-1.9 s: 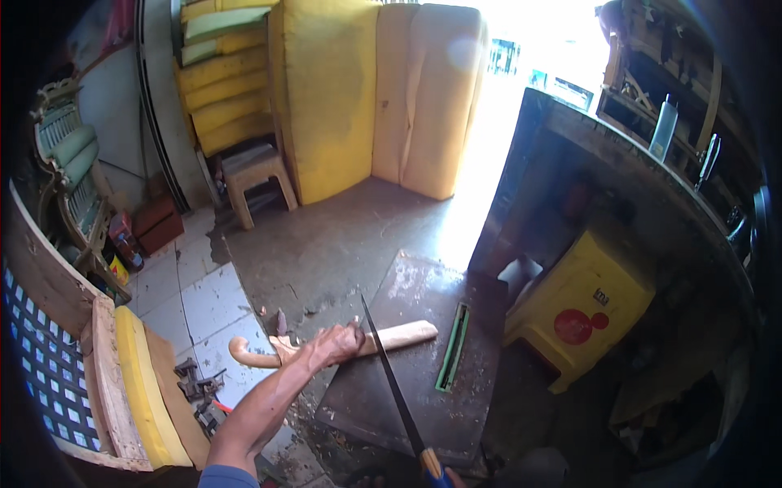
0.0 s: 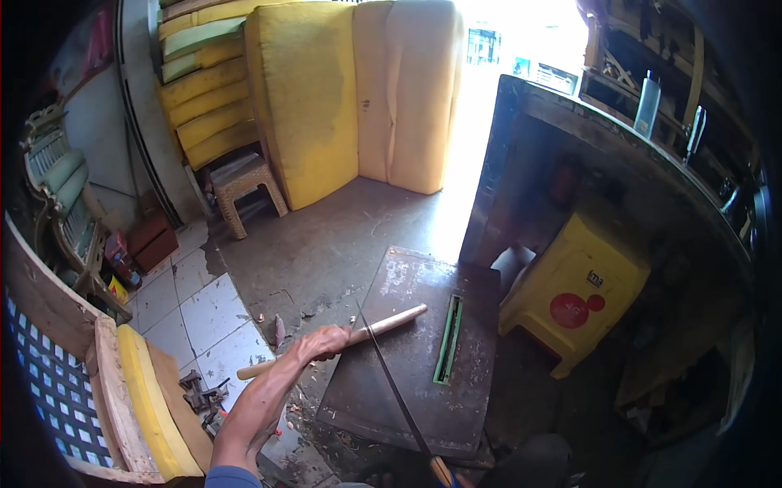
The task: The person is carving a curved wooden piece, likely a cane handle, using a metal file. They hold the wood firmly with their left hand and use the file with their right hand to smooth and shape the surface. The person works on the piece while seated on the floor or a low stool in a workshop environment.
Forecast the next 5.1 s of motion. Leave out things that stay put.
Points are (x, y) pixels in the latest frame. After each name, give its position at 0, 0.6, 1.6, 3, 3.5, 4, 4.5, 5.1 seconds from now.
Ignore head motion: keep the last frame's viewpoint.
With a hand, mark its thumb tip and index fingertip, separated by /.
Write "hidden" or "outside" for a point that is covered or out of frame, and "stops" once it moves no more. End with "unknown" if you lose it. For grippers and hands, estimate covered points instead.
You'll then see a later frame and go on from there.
carved wooden piece with curved handle: (332, 344) (339, 348) (347, 352) (342, 353) stops
handsaw with blue and yellow handle: (402, 407) (415, 391) (426, 395) (414, 409) (408, 400) (411, 403) (417, 414) (417, 413)
left hand: (345, 331)/(335, 344) (360, 337)/(346, 346) (372, 342)/(364, 335) (377, 338)/(371, 341) (379, 340)/(373, 342) stops
right hand: outside/(460, 475) outside/(474, 469) outside/(486, 480) outside/(466, 480) outside/(461, 471) outside/(469, 486) stops

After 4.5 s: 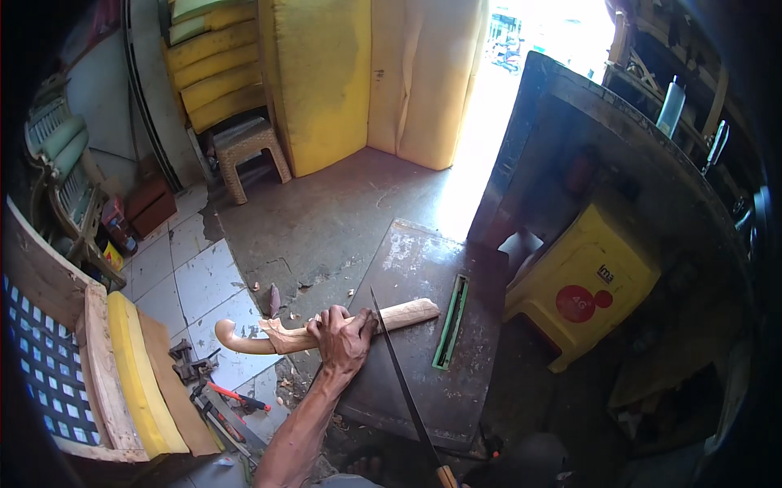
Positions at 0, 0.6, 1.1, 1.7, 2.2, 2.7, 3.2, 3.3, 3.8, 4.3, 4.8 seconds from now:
handsaw with blue and yellow handle: (408, 398) (408, 397) (400, 376) (402, 388) (406, 390) (412, 397) (409, 389) (411, 393) (404, 369) (406, 378) (405, 375)
left hand: (372, 318)/(365, 313) (371, 322)/(365, 315) (369, 334)/(368, 313) (363, 335)/(369, 318) (363, 332)/(367, 316) (363, 329)/(363, 319) (366, 325)/(362, 320) (365, 324)/(360, 320) (366, 310)/(354, 311) (370, 311)/(352, 312) (373, 316)/(353, 314)
right hand: outside/(461, 476) outside/(463, 480) (427, 486)/(446, 450) outside/(449, 470) outside/(456, 471) outside/(461, 477) outside/(461, 471) outside/(462, 472) (438, 483)/(459, 447) outside/(460, 459) outside/(461, 463)

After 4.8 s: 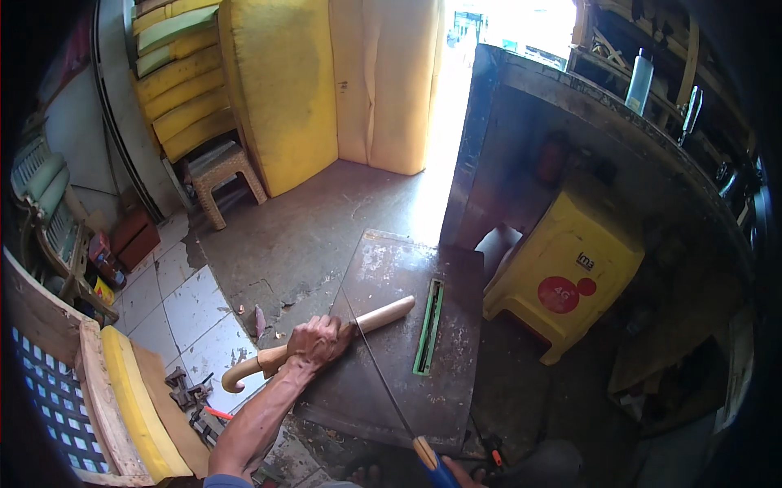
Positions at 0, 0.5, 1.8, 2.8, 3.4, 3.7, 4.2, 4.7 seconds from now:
handsaw with blue and yellow handle: (386, 386) (396, 401) (385, 380) (398, 406) (388, 382) (387, 390) (383, 377) (390, 389)
left hand: (353, 329)/(334, 329) (352, 330)/(335, 331) (347, 319)/(334, 326) (353, 323)/(335, 329) (348, 325)/(333, 324) (344, 323)/(325, 321) stops
right hand: outside/(450, 469) outside/(458, 481) outside/(455, 459) outside/(452, 477) outside/(443, 453) outside/(442, 462) outside/(444, 455) outside/(451, 466)

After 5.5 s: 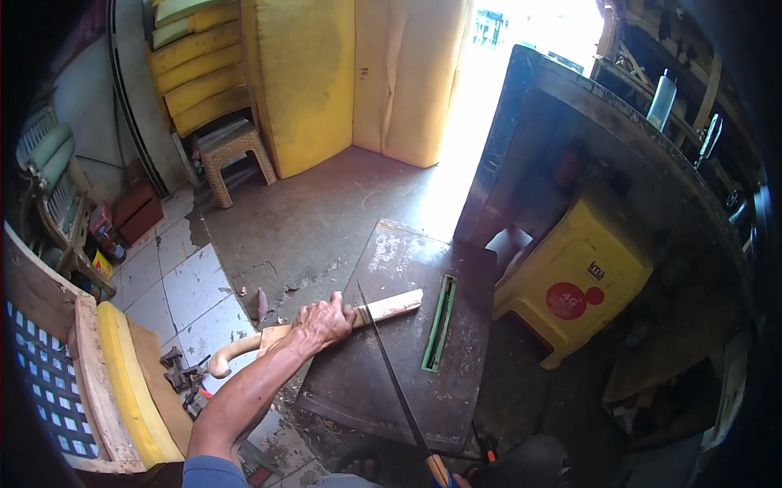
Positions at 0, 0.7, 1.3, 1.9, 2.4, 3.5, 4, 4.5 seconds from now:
carved wooden piece with curved handle: (315, 325) (318, 321) (316, 317) (311, 316) (312, 314) (312, 311) (294, 308) (305, 371)
handsaw with blue and yellow handle: (400, 393) (390, 388) (395, 384) (402, 392) (394, 382) (398, 371) (461, 366) (538, 411)
left hand: (346, 309)/(329, 303) (339, 303)/(324, 302) (342, 311)/(329, 309) (337, 299)/(323, 315) (346, 298)/(341, 319) (345, 296)/(336, 298) (335, 293)/(329, 298) (334, 381)/(306, 363)
right hand: outside/(451, 469) outside/(437, 466) outside/(444, 465) outside/(447, 464) outside/(446, 460) (428, 485)/(446, 448) (510, 480)/(529, 434) (525, 464)/(522, 462)

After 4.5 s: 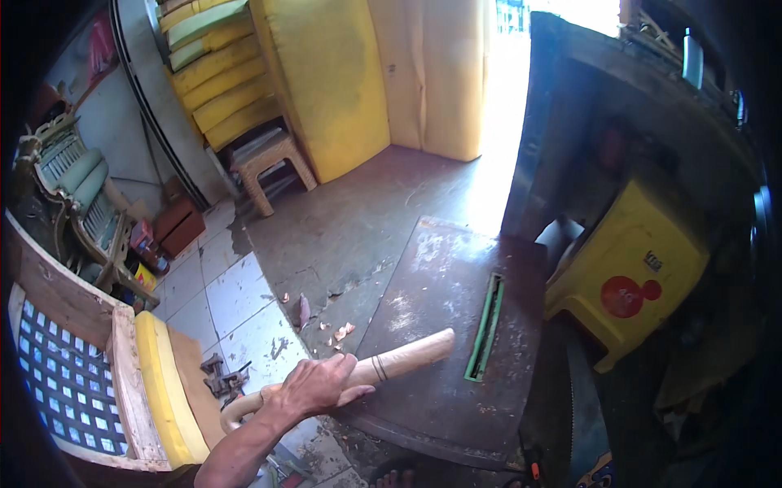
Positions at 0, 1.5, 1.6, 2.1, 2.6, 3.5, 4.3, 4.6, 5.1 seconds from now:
carved wooden piece with curved handle: (340, 379) (352, 390) (351, 396) (353, 403) (361, 412) (365, 407) (363, 410) (364, 403) (360, 403)
handsaw with blue and yellow handle: (589, 421) (570, 393) stops
metal file with black and orange handle: (528, 454) (661, 404) (633, 402) (438, 422) (439, 438) (439, 427) (441, 431) (442, 414) (443, 438)
left hand: (370, 390)/(343, 371) (396, 382)/(388, 367) (395, 391)/(385, 376) (403, 404)/(394, 383) (408, 407)/(401, 392) (405, 409)/(401, 389) (407, 404)/(403, 386) (406, 397)/(403, 380) (407, 396)/(402, 381)
right hand: (570, 476)/(567, 474) (643, 450)/(656, 428) (582, 482)/(585, 454) (432, 477)/(440, 450) (430, 487)/(437, 459) (430, 485)/(439, 453) (435, 479)/(441, 447) (430, 469)/(441, 437) (429, 476)/(440, 445)

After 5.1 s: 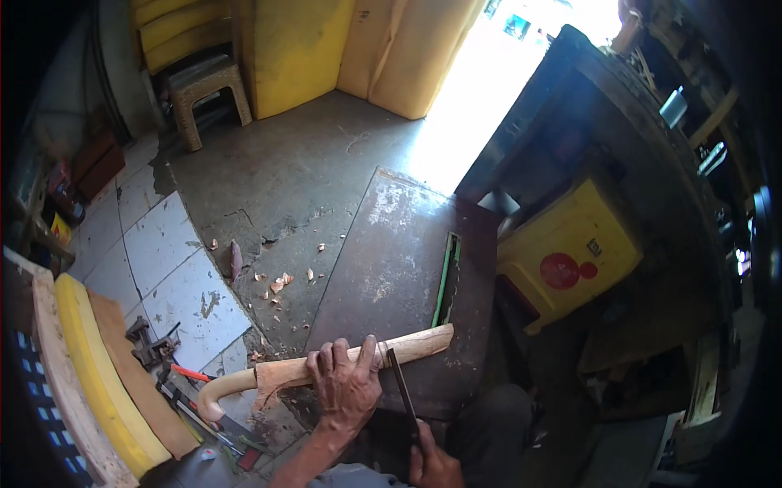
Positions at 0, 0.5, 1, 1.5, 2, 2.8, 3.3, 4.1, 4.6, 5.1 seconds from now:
carved wooden piece with curved handle: (326, 366) (323, 355) (323, 362) (323, 365) (332, 372) (343, 360) stops
metal file with black and orange handle: (404, 395) (402, 390) (405, 387) (394, 353) (409, 348) (416, 354) (413, 358) (421, 390) (413, 364) (412, 351)
left hand: (377, 355)/(368, 340) (374, 352)/(368, 327) (374, 367)/(368, 340) (384, 370)/(373, 345) (393, 371)/(382, 353) (388, 360)/(387, 343) (382, 351)/(381, 335) (382, 356)/(381, 340) (383, 359)/(382, 340) (387, 363)/(384, 337)
right hand: (408, 435)/(416, 403) (409, 443)/(418, 412) (411, 432)/(420, 400) (399, 412)/(413, 378) (411, 404)/(423, 370) (419, 417)/(432, 383) (418, 426)/(429, 393) (418, 436)/(431, 402) (419, 420)/(429, 387) (420, 415)/(429, 384)

